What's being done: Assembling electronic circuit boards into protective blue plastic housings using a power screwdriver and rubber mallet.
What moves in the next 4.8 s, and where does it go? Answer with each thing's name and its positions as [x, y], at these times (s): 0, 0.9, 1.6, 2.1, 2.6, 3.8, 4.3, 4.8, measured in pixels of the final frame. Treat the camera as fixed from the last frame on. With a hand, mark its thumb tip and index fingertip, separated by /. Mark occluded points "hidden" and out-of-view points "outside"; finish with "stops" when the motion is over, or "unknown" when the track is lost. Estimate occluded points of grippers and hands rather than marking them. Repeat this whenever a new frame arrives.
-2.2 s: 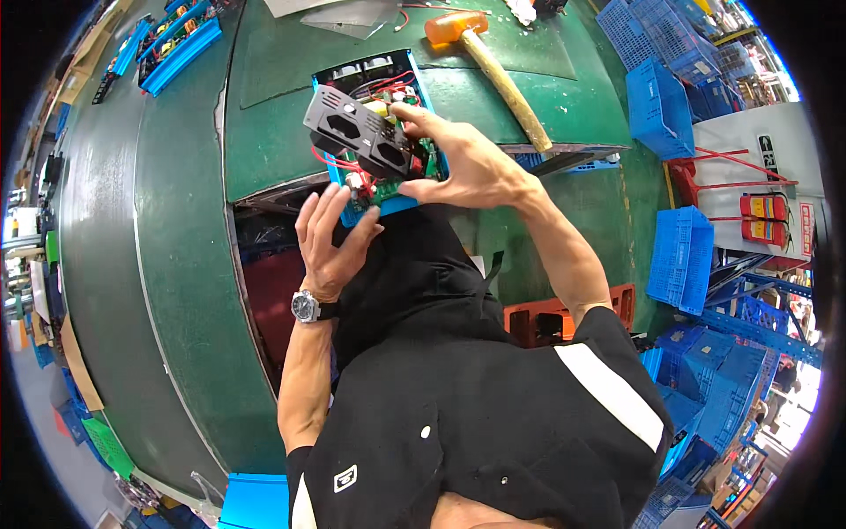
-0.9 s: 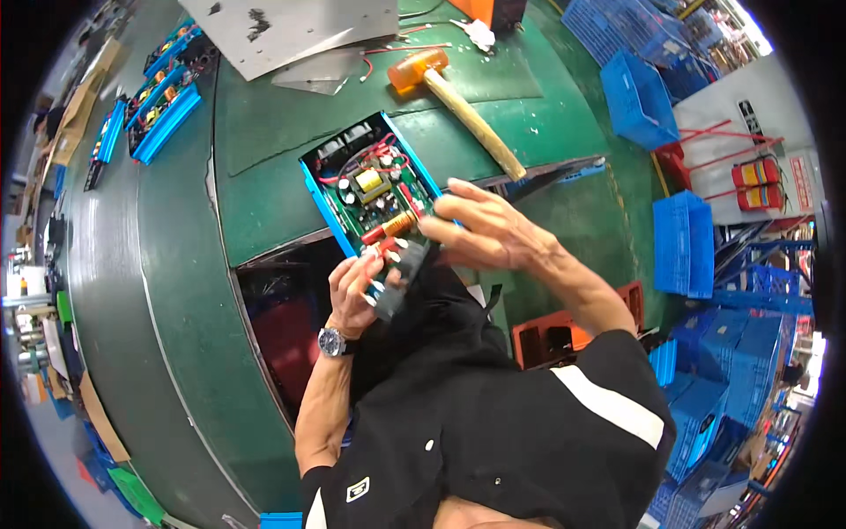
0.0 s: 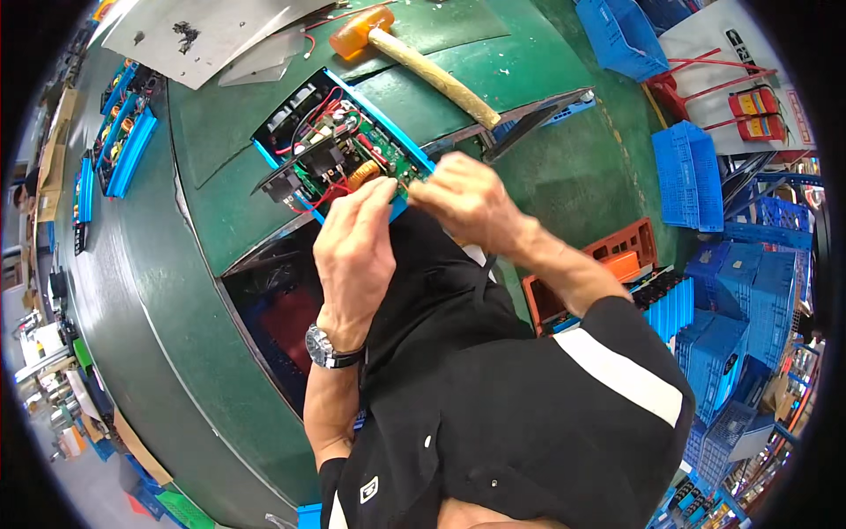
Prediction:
left hand: [385, 208]/[391, 182] [402, 196]/[413, 187] [391, 191]/[412, 173] [396, 187]/[409, 174] [390, 190]/[409, 173] [391, 184]/[386, 176] [393, 186]/[389, 177] [394, 188]/[389, 183]
right hand: [417, 201]/[416, 189] [405, 204]/[405, 201] [413, 193]/[404, 193] [402, 187]/[400, 193] [399, 188]/[392, 199] stops

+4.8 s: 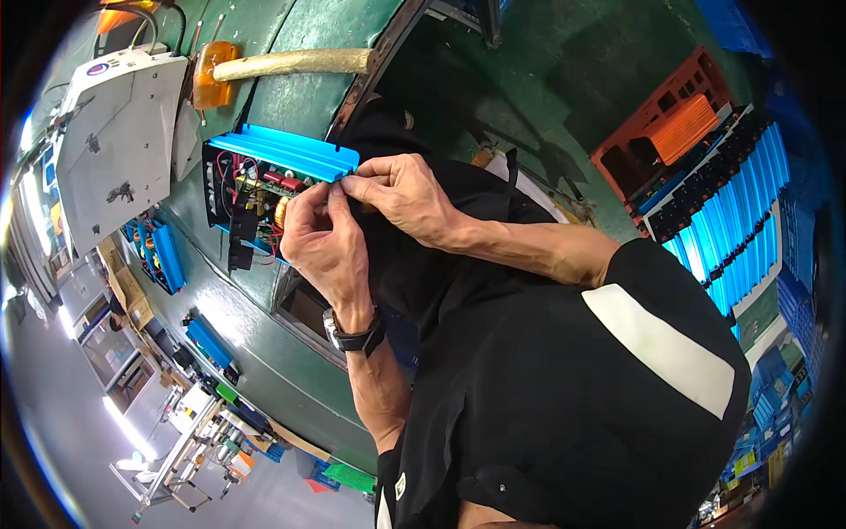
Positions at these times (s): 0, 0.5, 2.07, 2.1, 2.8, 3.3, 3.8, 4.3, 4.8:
blue housing with circuit board: [274, 188] [272, 194] [346, 132] [344, 132] [285, 217] [287, 257] [265, 264] [259, 271] [233, 271]
black end panel with sockets: [242, 234] [242, 234] [242, 234] [242, 234] [242, 234] [239, 235] [217, 234] [227, 254] [185, 190]
blue housing with circuit board and loose panels: [206, 341] [206, 341] [238, 345] [237, 342] [231, 329] stops
left hand: [335, 187]/[329, 184] [341, 192]/[337, 179] [256, 349]/[251, 353] [257, 347]/[253, 351] [332, 266]/[271, 281] [364, 307]/[309, 319] [340, 287]/[279, 309] [316, 283]/[255, 300] [282, 290]/[229, 309]
right hand: [347, 182]/[344, 190] [354, 177]/[360, 189] [401, 107]/[400, 115] [398, 107]/[398, 115] [351, 169]/[346, 185] [216, 237]/[218, 202] [200, 251]/[197, 229] [243, 245]/[198, 290] [187, 197]/[174, 203]

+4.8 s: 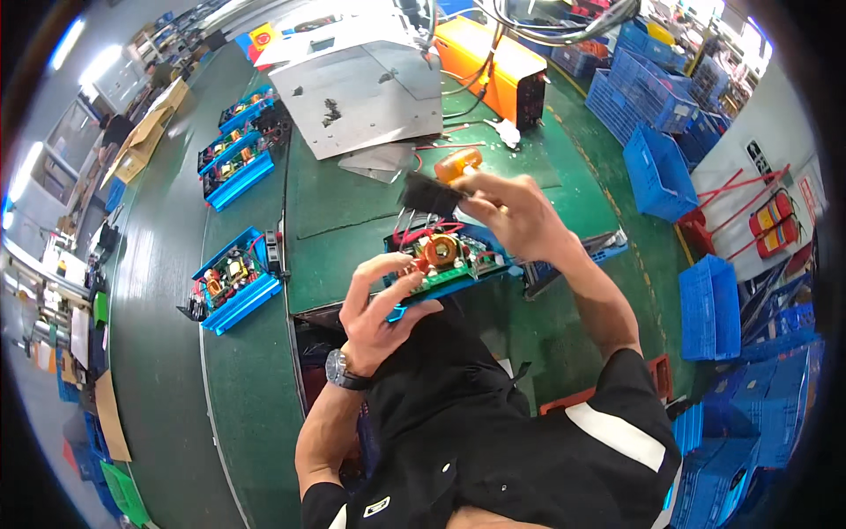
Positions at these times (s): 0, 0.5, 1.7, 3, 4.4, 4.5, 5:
blue housing with circuit board: [447, 262] [421, 270] [423, 241] [427, 257] [428, 254] [426, 247] [430, 254]
black end panel with sockets: [434, 196] [401, 234] [430, 199] [426, 218] [426, 224] [425, 218] [425, 229]
left hand: [436, 302]/[418, 272] [421, 286]/[402, 261] [405, 235]/[392, 228] [408, 246]/[401, 226] [425, 253]/[391, 216] [423, 249]/[387, 213] [426, 263]/[378, 226]
right hand: [469, 208]/[457, 198] [423, 273]/[407, 223] [469, 232]/[411, 164] [474, 246]/[409, 173] [475, 249]/[405, 184] [474, 248]/[411, 179] [456, 254]/[433, 181]

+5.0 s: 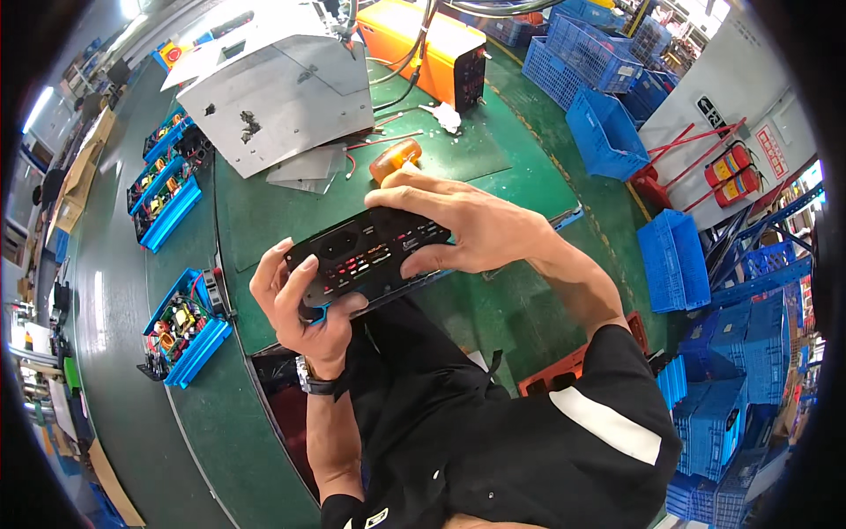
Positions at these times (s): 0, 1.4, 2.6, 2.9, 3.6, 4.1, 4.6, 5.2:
blue housing with circuit board: [377, 284] [392, 263] [391, 252] [393, 238] [398, 244] [387, 254] [392, 239] [392, 235]
black end panel with sockets: [366, 254] [373, 235] [371, 221] [359, 239] [372, 216] [373, 219] [380, 208] [376, 199]
power screwdriver with feed tube: outside outside outside outside outside outside [536, 18] outside
left hand: [374, 293]/[312, 263] [368, 272]/[372, 227] [362, 265]/[369, 225] [351, 273]/[351, 239] [350, 255]/[355, 217] [361, 253]/[364, 213] [363, 251]/[362, 209] [351, 243]/[356, 199]
right hand: [406, 279]/[367, 199] [411, 265]/[401, 168] [382, 90]/[361, 44] [244, 3]/outside outside unknown

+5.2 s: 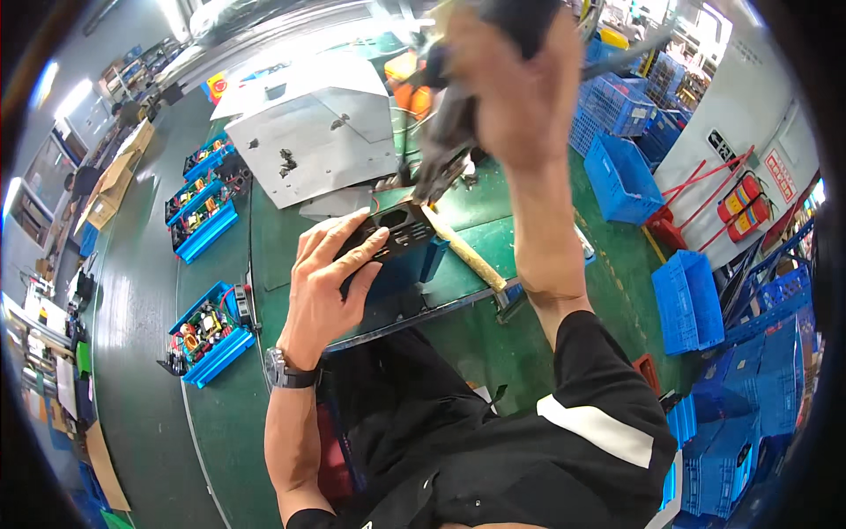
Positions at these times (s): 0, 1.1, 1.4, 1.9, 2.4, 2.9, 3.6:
blue housing with circuit board: [399, 264] [385, 273] [383, 273] [394, 279] [411, 317] [343, 334] outside
black end panel with sockets: [387, 234] [378, 239] [376, 240] [379, 246] [435, 342] [394, 371] hidden
power screwdriver with feed tube: [482, 73] [235, 190] [271, 156] [295, 115] [184, 195] [124, 260] hidden
left hand: [365, 270]/[371, 233] [368, 267]/[338, 241] [368, 267]/[338, 243] [371, 277]/[316, 238] [420, 380]/[385, 340] [388, 466]/[320, 447] outside
right hand: [389, 19]/[398, 14] [260, 100]/[263, 83] [269, 102]/[252, 121] outside [466, 291]/[453, 283] [403, 277]/[379, 280] outside

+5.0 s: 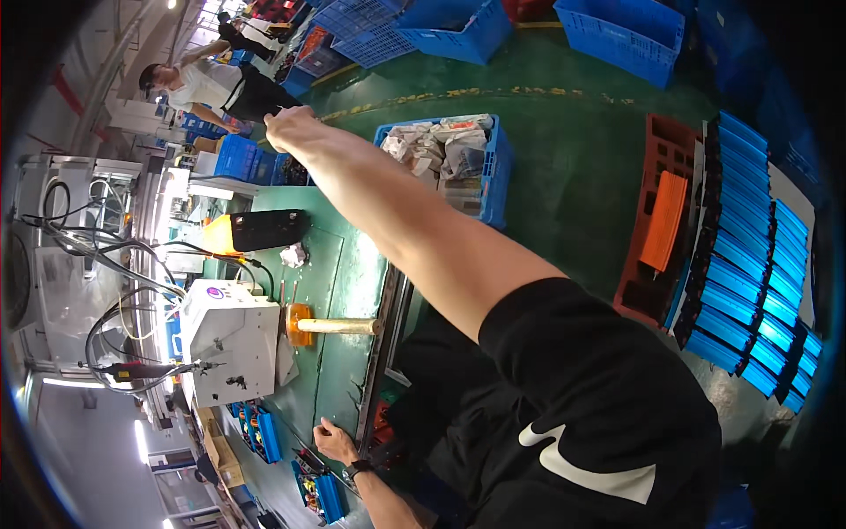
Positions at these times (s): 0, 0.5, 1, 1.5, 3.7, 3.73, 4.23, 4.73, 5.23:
right hand: [282, 140]/[273, 117] [290, 115]/[285, 101] [298, 199]/[277, 179] [334, 240]/[334, 222] [337, 233]/[336, 216] [337, 233]/[336, 216] [337, 239]/[337, 221] [332, 244]/[334, 226] [332, 237]/[336, 223]

